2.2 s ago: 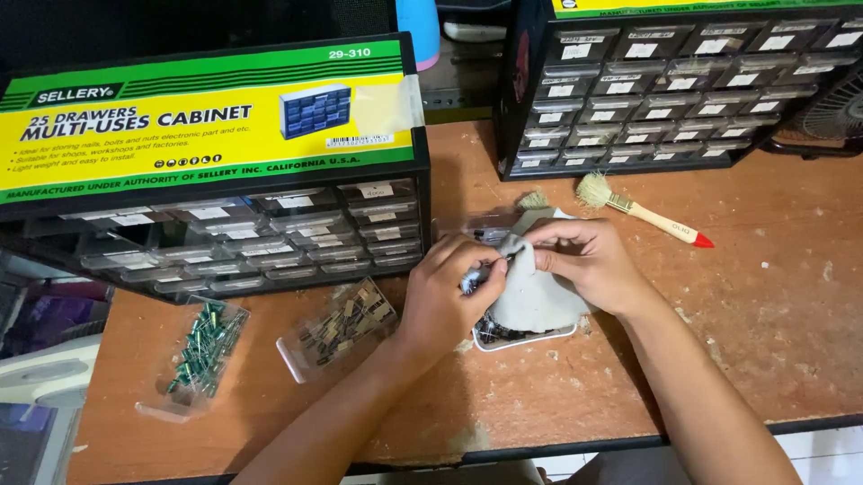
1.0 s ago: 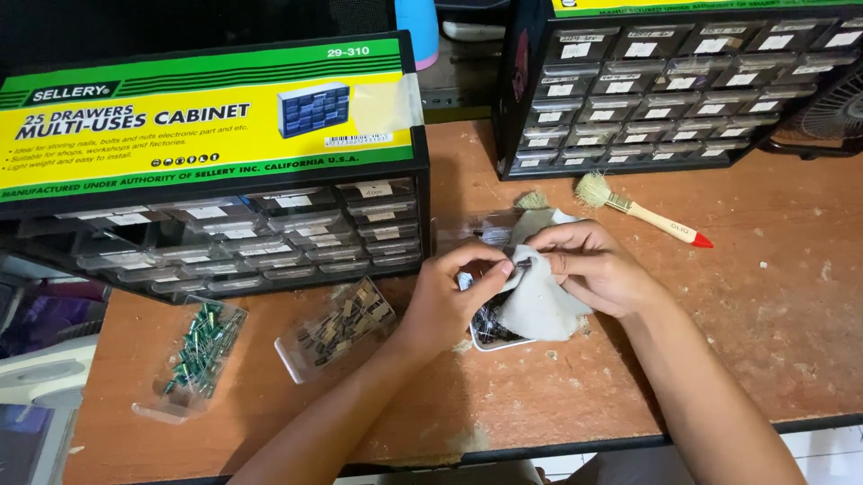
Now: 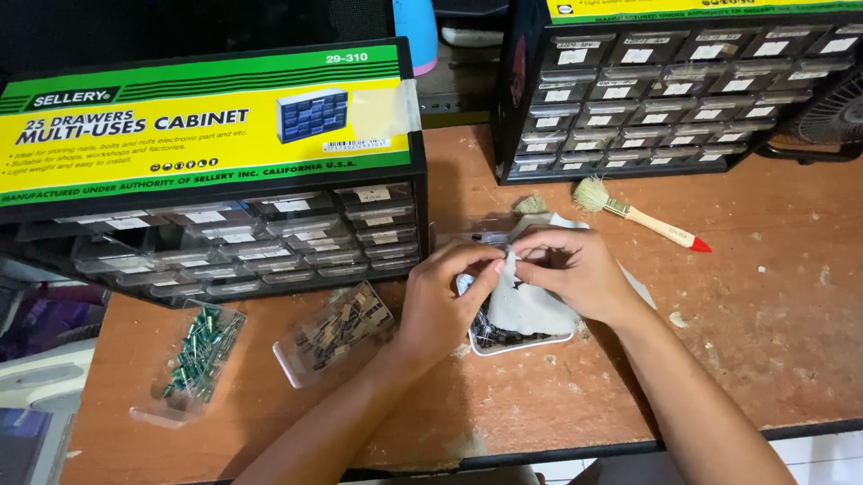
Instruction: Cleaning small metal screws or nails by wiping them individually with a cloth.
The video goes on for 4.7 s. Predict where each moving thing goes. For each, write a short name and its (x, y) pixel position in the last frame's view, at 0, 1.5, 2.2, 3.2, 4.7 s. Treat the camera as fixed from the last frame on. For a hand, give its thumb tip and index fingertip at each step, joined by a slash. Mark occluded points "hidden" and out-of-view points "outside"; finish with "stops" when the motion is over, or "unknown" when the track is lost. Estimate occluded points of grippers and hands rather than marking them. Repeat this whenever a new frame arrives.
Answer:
light grey cloth: (531, 300) (569, 244) (557, 248) (533, 296) (529, 301)
small dark metal-pinned part: hidden hidden (497, 291) (501, 262) (499, 255)
left hand: (498, 262)/(502, 253) (490, 276)/(500, 274) (507, 295)/(499, 287) (501, 266)/(497, 254) (502, 264)/(491, 253)
right hand: (511, 269)/(507, 256) (600, 188)/(593, 179) (580, 201)/(574, 192) (515, 259)/(506, 250) (508, 272)/(502, 258)

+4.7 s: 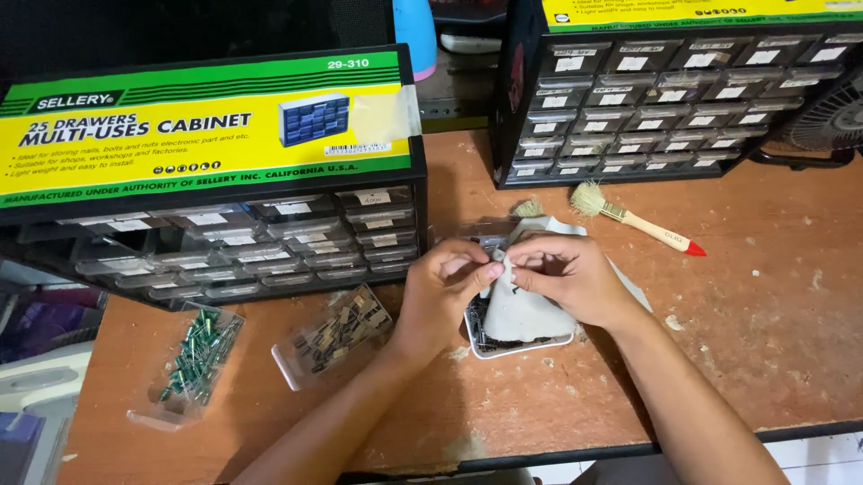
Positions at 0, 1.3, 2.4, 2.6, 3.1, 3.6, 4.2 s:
light grey cloth: (526, 304) (534, 299) (525, 302) (528, 302) (528, 305) (556, 252) (553, 255)
left hand: (500, 268)/(489, 257) (488, 261)/(503, 249) (489, 264)/(483, 252) (495, 268)/(484, 257) (493, 269)/(487, 258) (484, 257)/(493, 256) (514, 327)/(497, 300)
right hand: (506, 276)/(500, 262) (508, 261)/(494, 245) (500, 271)/(496, 253) (510, 259)/(503, 251) (507, 267)/(501, 255) (570, 206)/(572, 191) (565, 208)/(569, 198)

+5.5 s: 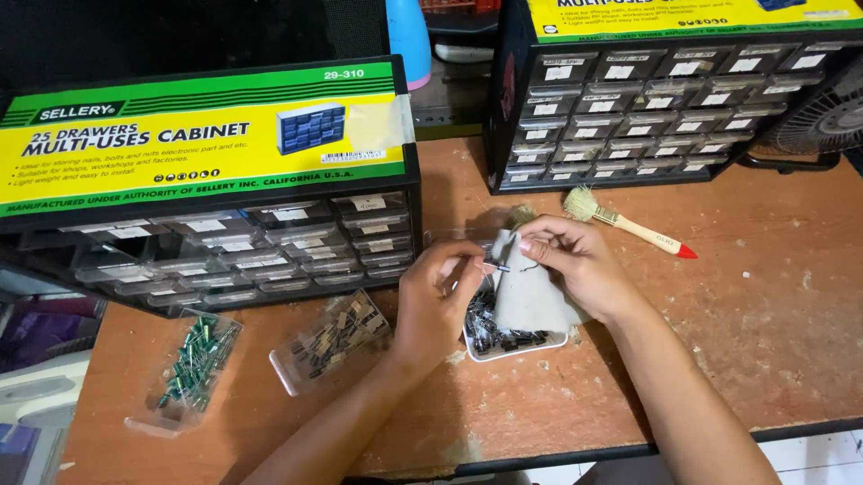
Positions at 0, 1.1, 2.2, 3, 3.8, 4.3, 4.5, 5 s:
left hand: (480, 262)/(482, 251) (464, 265)/(475, 253) (488, 262)/(493, 256) (497, 271)/(498, 265) (492, 272)/(494, 269) (488, 265)/(488, 261) stops
right hand: (518, 245)/(509, 237) (516, 258)/(509, 244) (512, 260)/(504, 248) (518, 262)/(504, 251) (509, 264)/(501, 254) stops

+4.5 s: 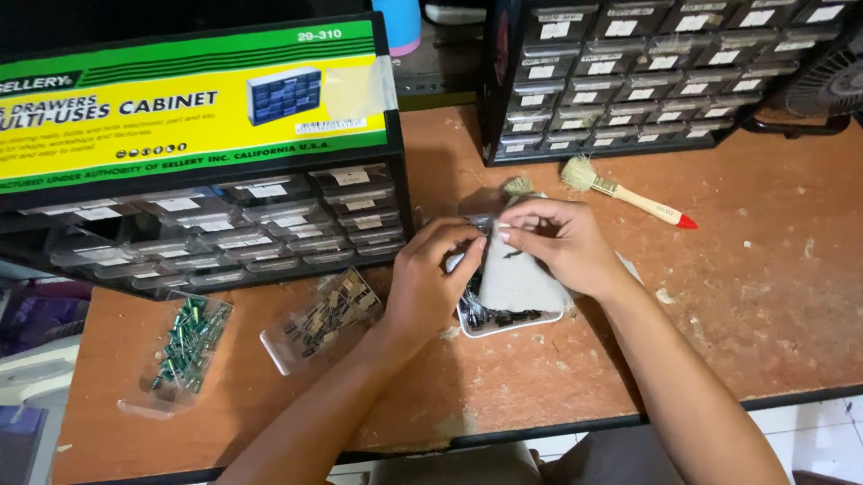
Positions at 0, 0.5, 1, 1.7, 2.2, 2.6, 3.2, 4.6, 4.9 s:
light grey cloth: (518, 279) (517, 278) (515, 280) (519, 284) (518, 278) (519, 277) (550, 250) (522, 271) (522, 274)
right hand: (500, 240)/(495, 224) (497, 238)/(490, 225) (495, 248)/(489, 229) (484, 250)/(485, 242) (504, 241)/(497, 228) (507, 237)/(496, 226) (580, 210)/(557, 193) (525, 226)/(505, 224) (517, 238)/(503, 226)

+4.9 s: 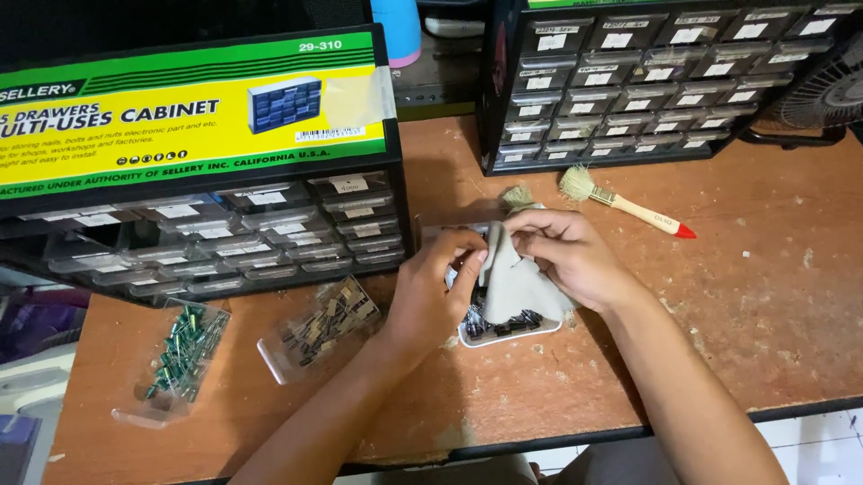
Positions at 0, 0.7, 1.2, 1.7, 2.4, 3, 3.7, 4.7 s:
right hand: (516, 246)/(502, 235) (507, 247)/(498, 236) (509, 252)/(495, 239) (512, 255)/(499, 238) (517, 246)/(505, 234) (507, 244)/(503, 224) (500, 247)/(500, 226) (487, 252)/(486, 242)

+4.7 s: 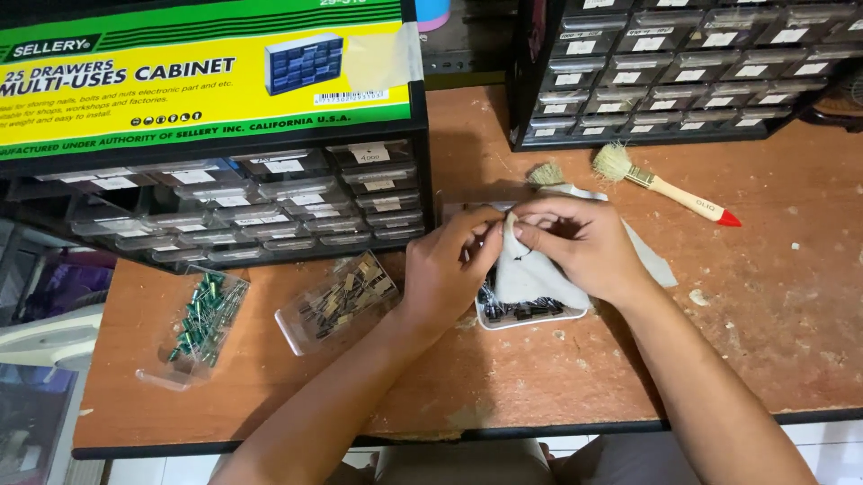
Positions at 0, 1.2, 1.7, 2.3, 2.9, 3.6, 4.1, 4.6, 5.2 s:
light grey cloth: (534, 271) (537, 263) (576, 223) (556, 232) (565, 227) (546, 260) (548, 265) (551, 247) (542, 257)
small dark metal-pinned part: hidden hidden hidden hidden (512, 233) (508, 234) (505, 231) (517, 214) (516, 221)
left hand: (496, 222)/(500, 216) (502, 227)/(500, 214) (496, 236)/(508, 228) (527, 291)/(515, 273) (508, 240)/(510, 237) (513, 233)/(504, 230) (507, 241)/(499, 237) (508, 233)/(506, 223) (522, 219)/(522, 222)
right hand: (511, 232)/(511, 221) (528, 218)/(528, 209) (617, 155)/(610, 153) (583, 170)/(579, 162) (594, 161)/(589, 155) (519, 226)/(517, 212) (509, 234)/(514, 226) (551, 208)/(552, 185) (534, 219)/(539, 189)

